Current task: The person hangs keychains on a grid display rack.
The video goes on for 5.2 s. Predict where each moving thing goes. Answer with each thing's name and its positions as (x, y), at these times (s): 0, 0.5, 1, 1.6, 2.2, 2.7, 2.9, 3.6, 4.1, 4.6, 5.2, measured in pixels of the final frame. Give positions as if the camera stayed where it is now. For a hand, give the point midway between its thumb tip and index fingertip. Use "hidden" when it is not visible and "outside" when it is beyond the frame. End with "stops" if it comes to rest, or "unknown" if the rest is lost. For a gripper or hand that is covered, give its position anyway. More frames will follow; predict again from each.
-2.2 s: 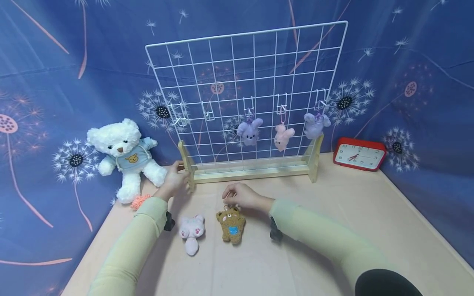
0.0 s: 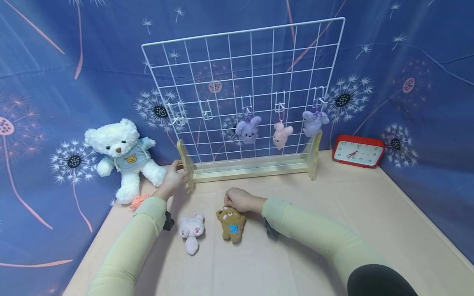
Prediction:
brown bear plush keychain: (232, 224) (232, 224) (232, 224) (234, 224) (232, 214) (228, 204) (226, 200) (219, 178) (210, 163) (210, 149) (210, 139)
right hand: (230, 206) (230, 202) (225, 203) (224, 198) (222, 187) (219, 181) (218, 179) (213, 156) (205, 135) (205, 118) (207, 108)

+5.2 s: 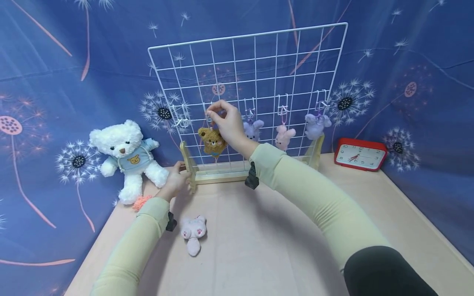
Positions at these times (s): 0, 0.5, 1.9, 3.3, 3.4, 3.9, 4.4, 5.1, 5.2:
right hand: (210, 110) (213, 114) (216, 134) (198, 216) (198, 216) (199, 220) (200, 222) stops

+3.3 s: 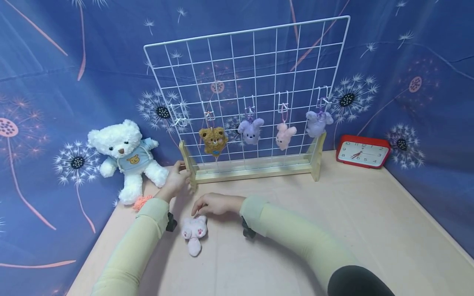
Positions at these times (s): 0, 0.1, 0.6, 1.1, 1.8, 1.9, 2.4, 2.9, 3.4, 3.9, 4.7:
pale pink cat plush keychain: (194, 231) (194, 231) (195, 231) (193, 234) (190, 235) (191, 234) (191, 225) (192, 216) (194, 210) (196, 202) (190, 175)
right hand: (198, 216) (198, 216) (199, 220) (200, 222) (205, 223) (204, 221) (197, 212) (197, 202) (197, 195) (198, 187) (187, 156)

